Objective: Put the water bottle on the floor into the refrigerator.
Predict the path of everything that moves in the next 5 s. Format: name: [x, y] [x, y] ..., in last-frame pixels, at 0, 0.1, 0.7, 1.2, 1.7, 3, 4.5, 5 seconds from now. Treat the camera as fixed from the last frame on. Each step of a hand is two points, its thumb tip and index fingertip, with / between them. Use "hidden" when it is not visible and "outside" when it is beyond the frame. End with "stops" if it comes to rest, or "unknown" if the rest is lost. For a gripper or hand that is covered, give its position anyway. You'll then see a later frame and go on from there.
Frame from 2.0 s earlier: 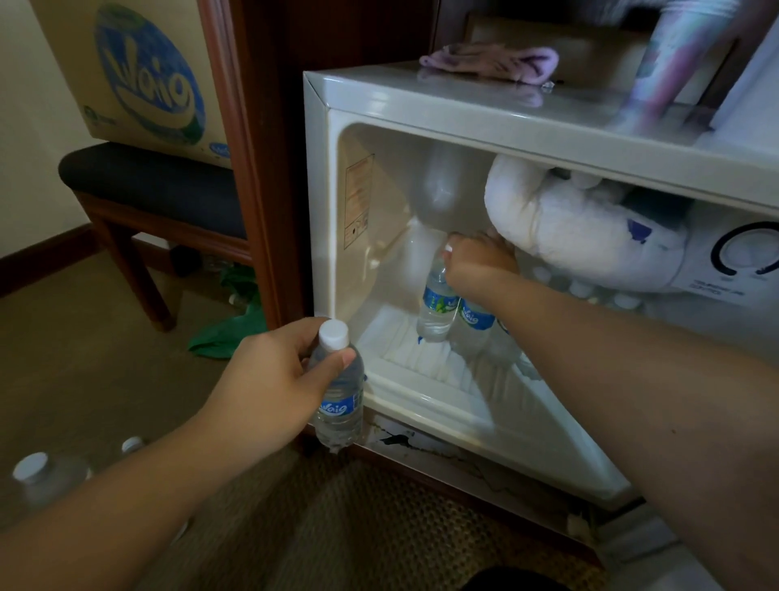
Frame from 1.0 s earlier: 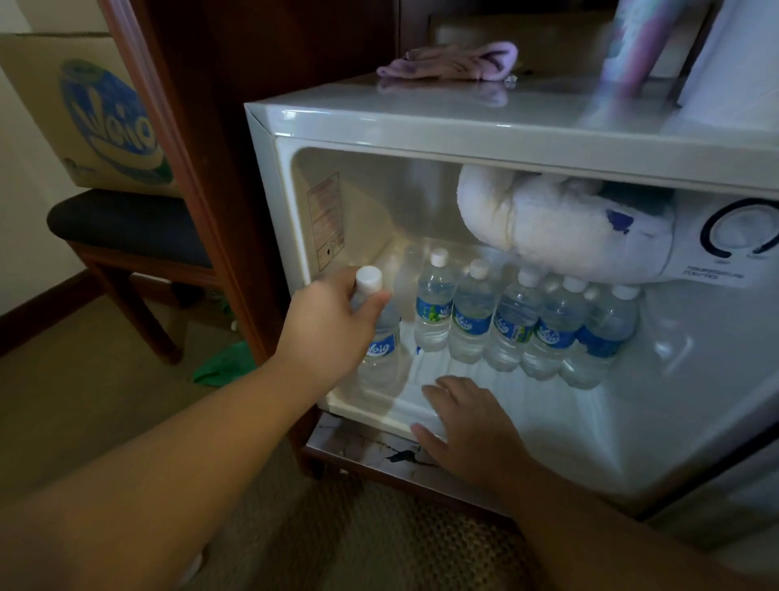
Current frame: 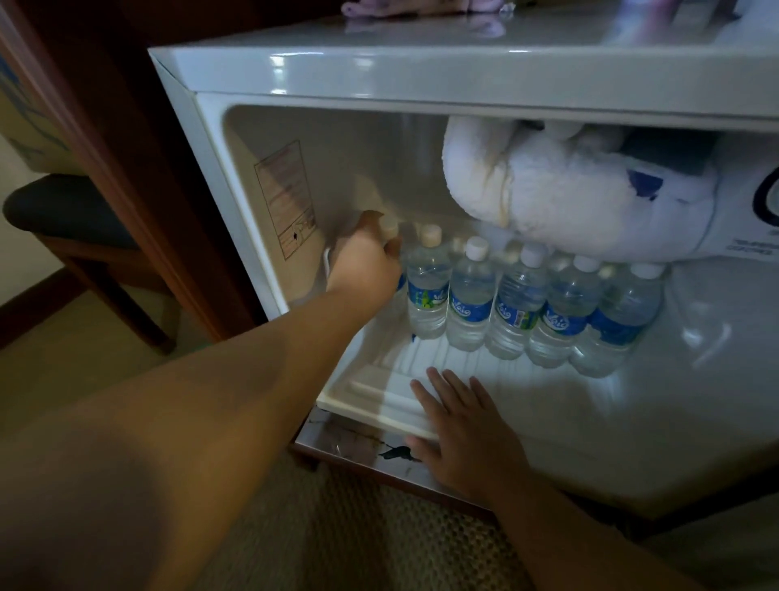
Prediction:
water bottle with blue-green label: [87, 531] [87, 531] [87, 531] [87, 531] [87, 531] outside [601, 375] [592, 373]
water bottle with white-green label: [1, 565] [1, 565] [1, 565] [1, 565] [1, 565] [66, 570] [404, 414] [419, 430]
left hand: [393, 235]/[384, 227] [395, 240]/[384, 233] [381, 253]/[376, 224] [366, 452]/[331, 462] [42, 476]/[26, 473] [51, 556]/[58, 521] [404, 346]/[404, 311] [431, 360]/[431, 318]
right hand: [413, 436]/[418, 381] [412, 436]/[417, 381] [413, 434]/[417, 381] [410, 440]/[415, 383] [176, 542]/[181, 505] outside [637, 320]/[642, 312] [646, 319]/[657, 292]

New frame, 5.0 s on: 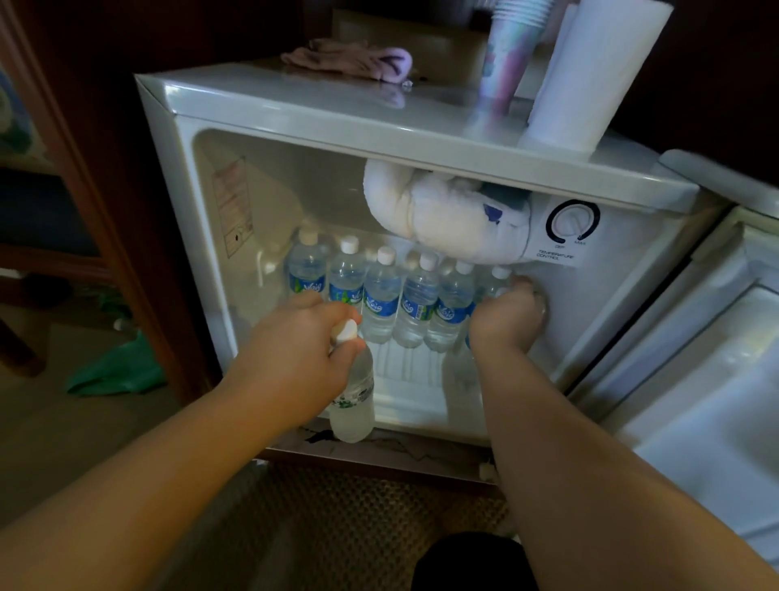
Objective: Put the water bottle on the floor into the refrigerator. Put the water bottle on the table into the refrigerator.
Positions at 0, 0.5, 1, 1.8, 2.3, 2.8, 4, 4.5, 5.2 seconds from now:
water bottle with blue-green label: [470, 347] [491, 330] stops
water bottle with white-green label: [352, 390] [405, 344] [447, 337] [458, 331] [456, 309] stops
left hand: [362, 331]/[360, 303] [412, 294]/[410, 274] [461, 295]/[458, 276] [479, 288]/[459, 270] [437, 317]/[413, 281] [291, 319]/[267, 281] unknown
right hand: [500, 305]/[506, 287] [435, 390]/[467, 356] [402, 420]/[418, 390] [400, 424]/[419, 389] [391, 426]/[417, 393] [385, 404]/[397, 381] unknown

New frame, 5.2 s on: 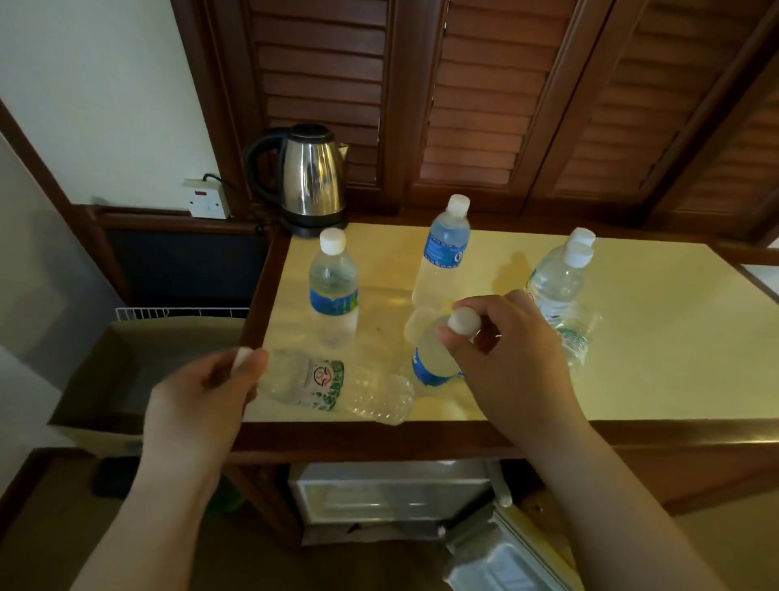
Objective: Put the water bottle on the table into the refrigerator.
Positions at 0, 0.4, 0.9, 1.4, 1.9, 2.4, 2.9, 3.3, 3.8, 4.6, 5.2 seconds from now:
water bottle with white-green label: [331, 384] [395, 566] outside outside [356, 564] [357, 562] [357, 533] [373, 491] [378, 476] stops
water bottle with blue label: [438, 353] [512, 514] outside [401, 570] [393, 501] [393, 472] stops
left hand: [262, 354]/[254, 358] [370, 547]/[326, 481] outside [366, 587]/[358, 576] [363, 558]/[357, 547] [361, 557]/[356, 546] [361, 522]/[355, 512] [377, 486]/[372, 475] [382, 465]/[378, 454] [376, 490]/[364, 468] [392, 560]/[379, 532]
right hand: [446, 327]/[455, 314] [546, 505]/[549, 467] outside [398, 560]/[401, 551] [392, 494]/[395, 486] [393, 463]/[401, 457] [393, 472]/[394, 449] [394, 516]/[405, 485] [397, 540]/[409, 504] [404, 544]/[415, 506] [450, 581]/[478, 519]

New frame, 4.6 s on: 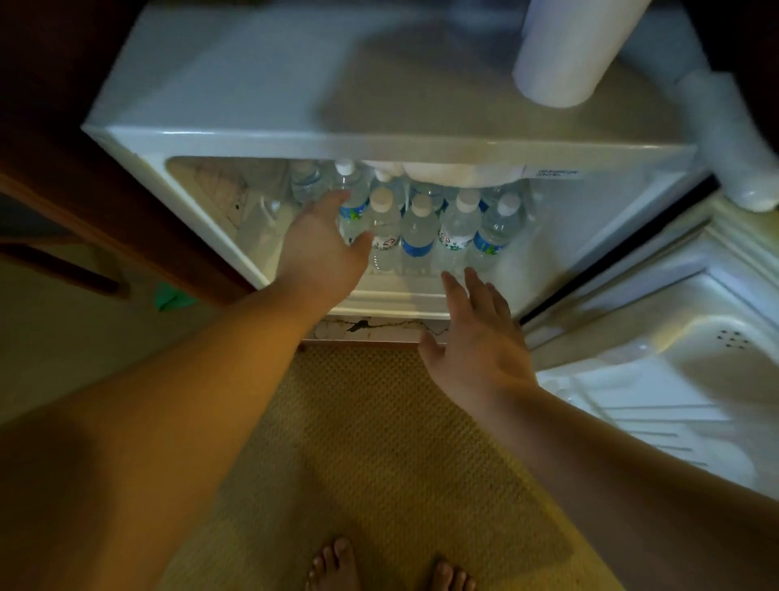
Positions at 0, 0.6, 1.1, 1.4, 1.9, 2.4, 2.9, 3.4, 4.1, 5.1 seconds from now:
water bottle with blue-green label: hidden hidden hidden hidden hidden hidden hidden [175, 404] [251, 404] [250, 381]
water bottle with dark navy label: hidden hidden hidden hidden hidden hidden hidden [326, 343] [329, 243] [335, 239]

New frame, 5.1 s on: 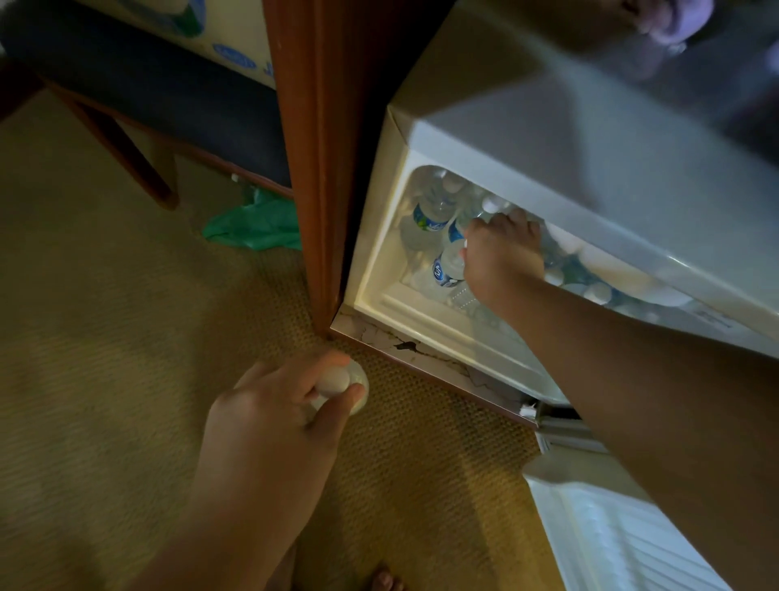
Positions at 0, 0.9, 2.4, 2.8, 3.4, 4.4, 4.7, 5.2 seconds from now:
water bottle with blue-green label: [341, 388] [364, 402] hidden hidden hidden hidden hidden hidden
left hand: [359, 395]/[354, 368] [385, 401]/[380, 367] unknown
right hand: [476, 258]/[480, 239] [522, 288]/[499, 270] [592, 211]/[635, 122] [595, 208]/[633, 123] outside unknown

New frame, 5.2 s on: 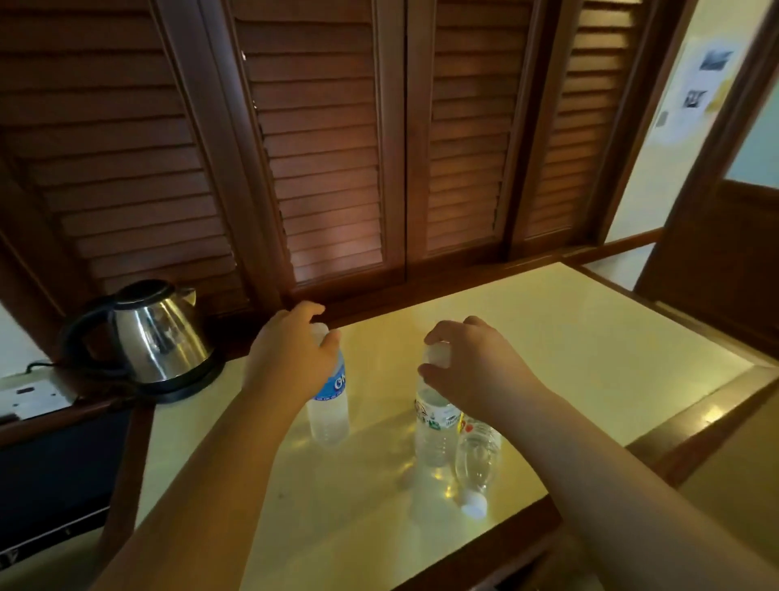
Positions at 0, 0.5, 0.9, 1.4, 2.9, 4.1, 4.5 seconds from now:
water bottle with blue, white-lettered label: [326, 388] [321, 400] outside outside outside outside outside
water bottle with white-green label: [436, 408] [417, 441] outside outside outside outside outside
left hand: [337, 329]/[321, 305] [322, 354]/[302, 336] outside/[396, 522] outside outside outside outside
right hand: [423, 366]/[425, 338] [413, 392]/[422, 361] outside outside outside outside outside

